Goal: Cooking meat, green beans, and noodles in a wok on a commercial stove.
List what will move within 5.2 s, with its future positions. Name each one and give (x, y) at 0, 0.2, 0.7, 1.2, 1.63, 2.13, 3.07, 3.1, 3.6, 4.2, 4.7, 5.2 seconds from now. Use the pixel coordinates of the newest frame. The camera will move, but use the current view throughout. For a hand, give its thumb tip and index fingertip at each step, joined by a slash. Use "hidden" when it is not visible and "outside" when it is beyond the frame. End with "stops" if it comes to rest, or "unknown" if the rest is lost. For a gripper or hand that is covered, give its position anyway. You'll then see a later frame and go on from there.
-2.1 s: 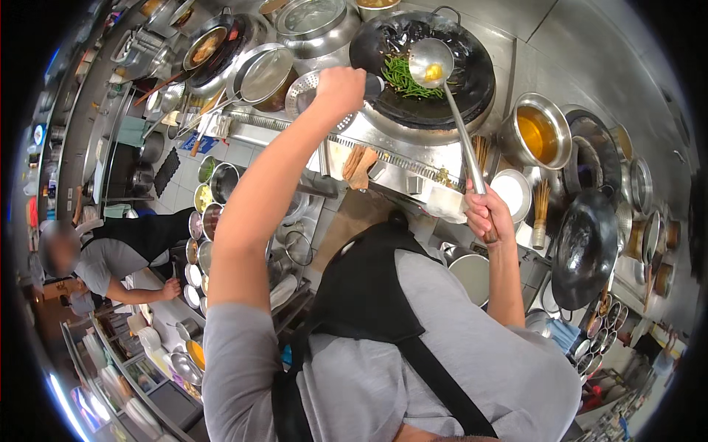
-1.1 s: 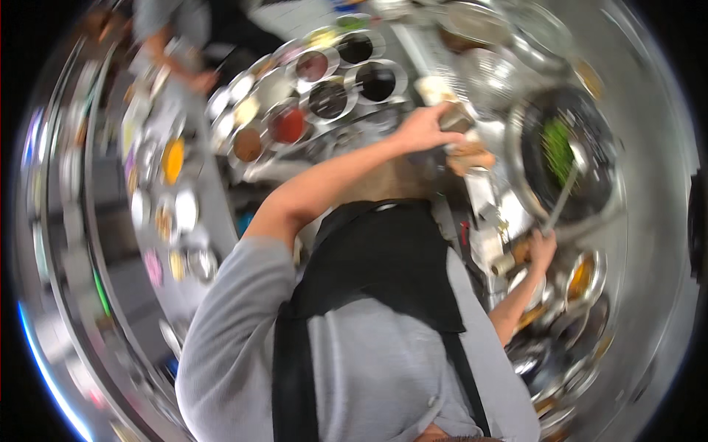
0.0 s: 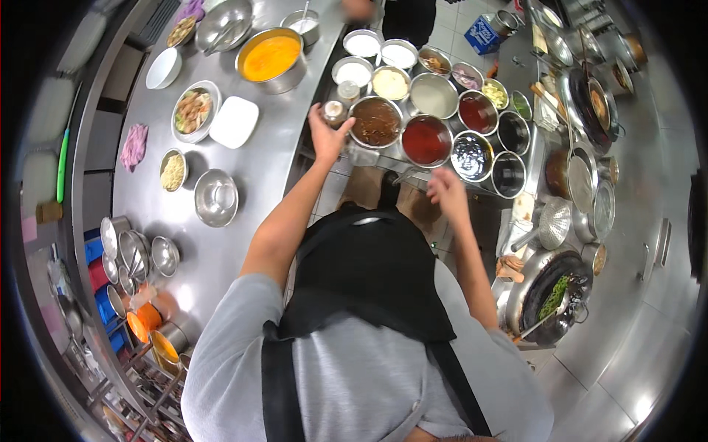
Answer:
folded orange cloth: (510, 269) (510, 269) (510, 269) (510, 269) (510, 269) (510, 269) (510, 269) (510, 269) (507, 261) (529, 295) (551, 310) (536, 283)
small metal spoon: hidden hidden (437, 77) (446, 80) (530, 155) (562, 273) hidden hidden hidden hidden hidden hidden
left hand: (350, 119)/(319, 107) (346, 134)/(317, 132) (340, 150)/(334, 150) (347, 159)/(341, 149) (327, 150)/(330, 144) (335, 149)/(335, 145) (410, 215)/(408, 209) (423, 219)/(422, 213) (494, 264)/(504, 243) (518, 296)/(519, 281) (546, 315)/(537, 315) (546, 279)/(533, 282)
right hand: (436, 177)/(433, 171) (469, 106)/(471, 103) (452, 69)/(447, 72) (466, 93)/(461, 90) (544, 194)/(541, 186) (564, 291)/(562, 285) (427, 256)/(424, 249) (427, 266)/(424, 260) (425, 291)/(422, 292) (512, 296)/(514, 297) (545, 324)/(548, 322) (514, 334)/(510, 332)

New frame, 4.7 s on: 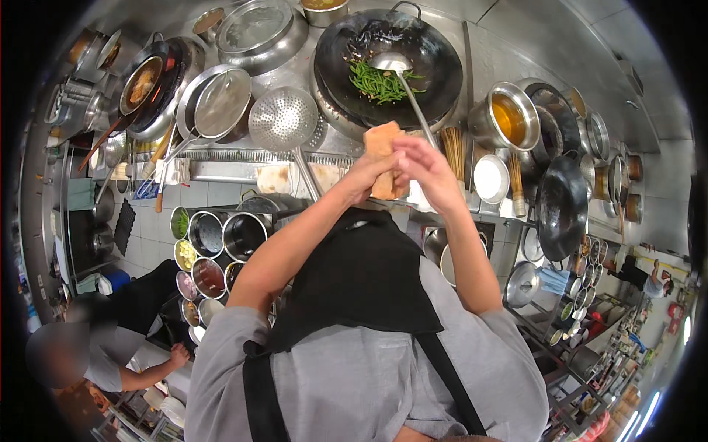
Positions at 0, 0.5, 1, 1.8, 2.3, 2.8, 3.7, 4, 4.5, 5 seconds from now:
black wok with loop handles: (388, 70) (388, 70) (387, 69) (399, 81) (387, 67) (391, 64) (390, 76) (386, 77) (389, 75) (394, 69)
long steel ladle with wooden grip: (416, 107) (409, 111) (428, 131) (440, 123) (449, 95) (423, 85) (429, 136) (428, 118) (430, 107) (447, 110)
folded orange cloth: (383, 158) (366, 128) (371, 128) (372, 145) (367, 126) (369, 125) (376, 132) (361, 154) (361, 151) (373, 128)
green beans: (379, 83) (379, 83) (396, 62) (396, 67) (380, 65) (373, 68) (392, 81) (394, 57) (398, 48) (386, 68)
left hand: (397, 152)/(403, 146) (358, 108)/(370, 119) (377, 118)/(376, 119) (375, 141)/(375, 142) (373, 117)/(373, 119) (372, 111)/(375, 118) (382, 122)/(384, 125) (367, 149)/(367, 151) (368, 146)/(368, 146) (377, 120)/(375, 119)
right hand: (410, 156)/(408, 141) (435, 179)/(434, 177) (465, 194)/(467, 179) (473, 176)/(477, 166) (442, 145)/(443, 143) (411, 130)/(418, 127) (471, 192)/(467, 184) (457, 183)/(461, 168) (460, 173)/(461, 162) (434, 158)/(436, 155)

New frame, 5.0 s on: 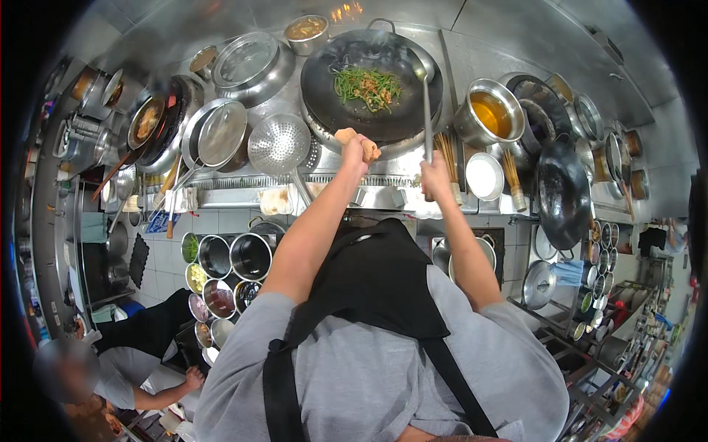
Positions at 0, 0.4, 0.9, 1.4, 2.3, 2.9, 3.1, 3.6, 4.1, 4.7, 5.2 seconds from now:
long steel ladle with wooden grip: (427, 116) (417, 104) (408, 124) (409, 119) (433, 94) (385, 97) (400, 119) (396, 134) (392, 126) (411, 125) (412, 126)
folded orange cloth: (358, 144) (356, 141) (358, 139) (348, 174) (358, 144) (358, 142) (345, 170) (358, 144) (358, 143) (346, 172) (347, 159)
green beans: (367, 87) (362, 89) (365, 103) (366, 70) (367, 88) (357, 90) (365, 106) (359, 103) (373, 94) (359, 76) (374, 70)
left hand: (364, 137)/(362, 137) (363, 132)/(362, 133) (362, 132)/(363, 134) (357, 169)/(356, 168) (362, 138)/(362, 139) (361, 133)/(361, 138) (346, 153)/(355, 159) (358, 128)/(362, 135) (365, 129)/(365, 134) (357, 164)/(359, 164) (352, 152)/(354, 154)
right hand: (421, 163)/(423, 160) (411, 144)/(413, 143) (448, 181)/(450, 171) (444, 177)/(447, 162) (433, 147)/(432, 144) (399, 139)/(400, 136) (440, 158)/(438, 147) (411, 195)/(413, 188) (422, 177)/(425, 162) (456, 177)/(454, 159) (448, 174)/(449, 160)

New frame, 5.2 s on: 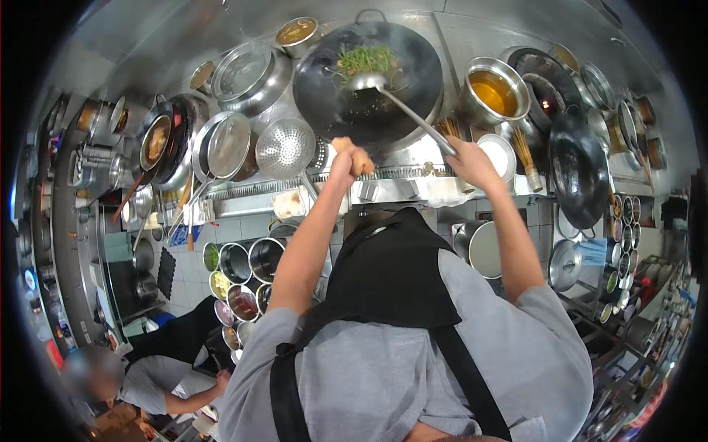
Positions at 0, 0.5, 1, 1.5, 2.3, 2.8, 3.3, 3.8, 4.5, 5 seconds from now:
black wok with loop handles: (367, 85) (364, 91) (364, 98) (368, 105) (325, 171) (327, 428) outside outside outside outside
long steel ladle with wooden grip: (412, 115) (441, 95) (402, 146) (397, 160) (381, 151) (318, 346) (332, 432) (331, 404) (326, 417) (319, 427)
folded orange cloth: (353, 155) (356, 157) (352, 182) (351, 198) (344, 244) (384, 404) (448, 433) (467, 430) (447, 432) (442, 427)
green beans: (366, 63) (354, 77) (367, 107) (363, 112) (304, 155) (278, 397) outside (323, 420) stops
left hand: (357, 147)/(360, 149) (364, 153)/(356, 145) (358, 172)/(359, 172) (355, 186)/(358, 187) (343, 233)/(345, 230) (377, 401)/(379, 396) (441, 437)/(439, 432) (461, 436)/(457, 432) (440, 438)/(436, 435) (436, 434)/(433, 432)
right hand: (454, 160)/(454, 145) (456, 148)/(453, 149) (433, 172)/(413, 177) (431, 232)/(431, 217) (451, 184)/(439, 176) (387, 314)/(369, 312) (353, 409)/(348, 407) (353, 379)/(340, 383) (333, 389)/(326, 394) (319, 395)/(315, 400)

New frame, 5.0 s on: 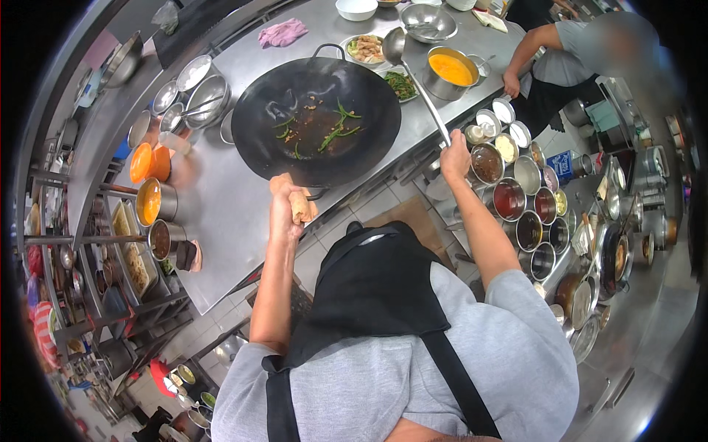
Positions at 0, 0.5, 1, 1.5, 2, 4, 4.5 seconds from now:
black wok with loop handles: (316, 122) (311, 122) (319, 94) (326, 73) (329, 69) (379, 77) (566, 316)
long steel ladle with wooden grip: (423, 94) (383, 134) (397, 107) (427, 108) (364, 95) (457, 115) (562, 369)
folded orange cloth: (295, 200) (302, 201) (294, 164) (287, 137) (292, 131) (294, 144) (513, 263)
left hand: (296, 186)/(297, 182) (304, 187)/(306, 185) (296, 153)/(298, 153) (289, 126)/(290, 125) (294, 122)/(292, 119) (307, 128)/(301, 116) (521, 270)/(520, 261)
right hand: (449, 145)/(452, 138) (438, 184)/(434, 173) (437, 151)/(438, 135) (463, 150)/(463, 136) (406, 147)/(406, 134) (472, 185)/(476, 173) (515, 375)/(523, 370)

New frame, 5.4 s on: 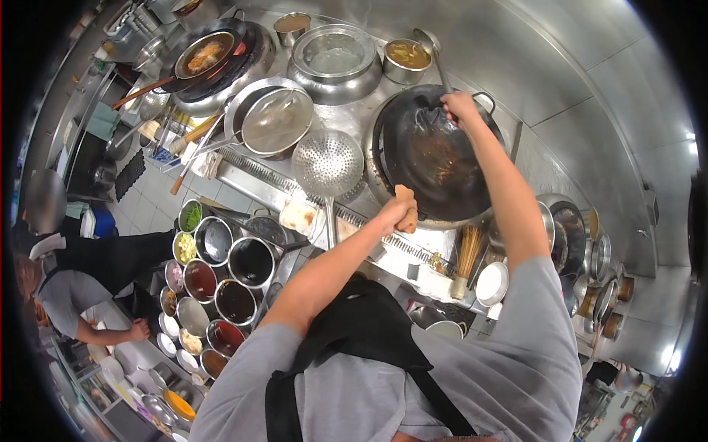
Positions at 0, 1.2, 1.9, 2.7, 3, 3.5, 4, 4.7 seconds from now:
long steel ladle with wooden grip: (440, 72) (397, 108) (432, 209) (397, 162) (352, 83) (340, 66) (396, 153) (418, 206)
folded orange cloth: (405, 208) (379, 134) (404, 234) (378, 234) (357, 125) (325, 78) (352, 164) (389, 213)
bamboo wok brush: (466, 260) (466, 260) (466, 260) (466, 260) (466, 260) (467, 261) (464, 261) (462, 167)
left hand: (416, 204)/(415, 206) (379, 121)/(398, 135) (414, 235)/(423, 237) (387, 246)/(377, 226) (364, 134)/(351, 119) (329, 66)/(338, 80) (356, 150)/(374, 170) (392, 201)/(400, 218)
right hand: (444, 102)/(447, 105) (395, 157)/(389, 163) (422, 315)/(427, 321) (399, 294)/(401, 289) (404, 306)/(412, 297) (452, 290)/(466, 280) (450, 274)/(462, 273) (466, 205)/(470, 189)

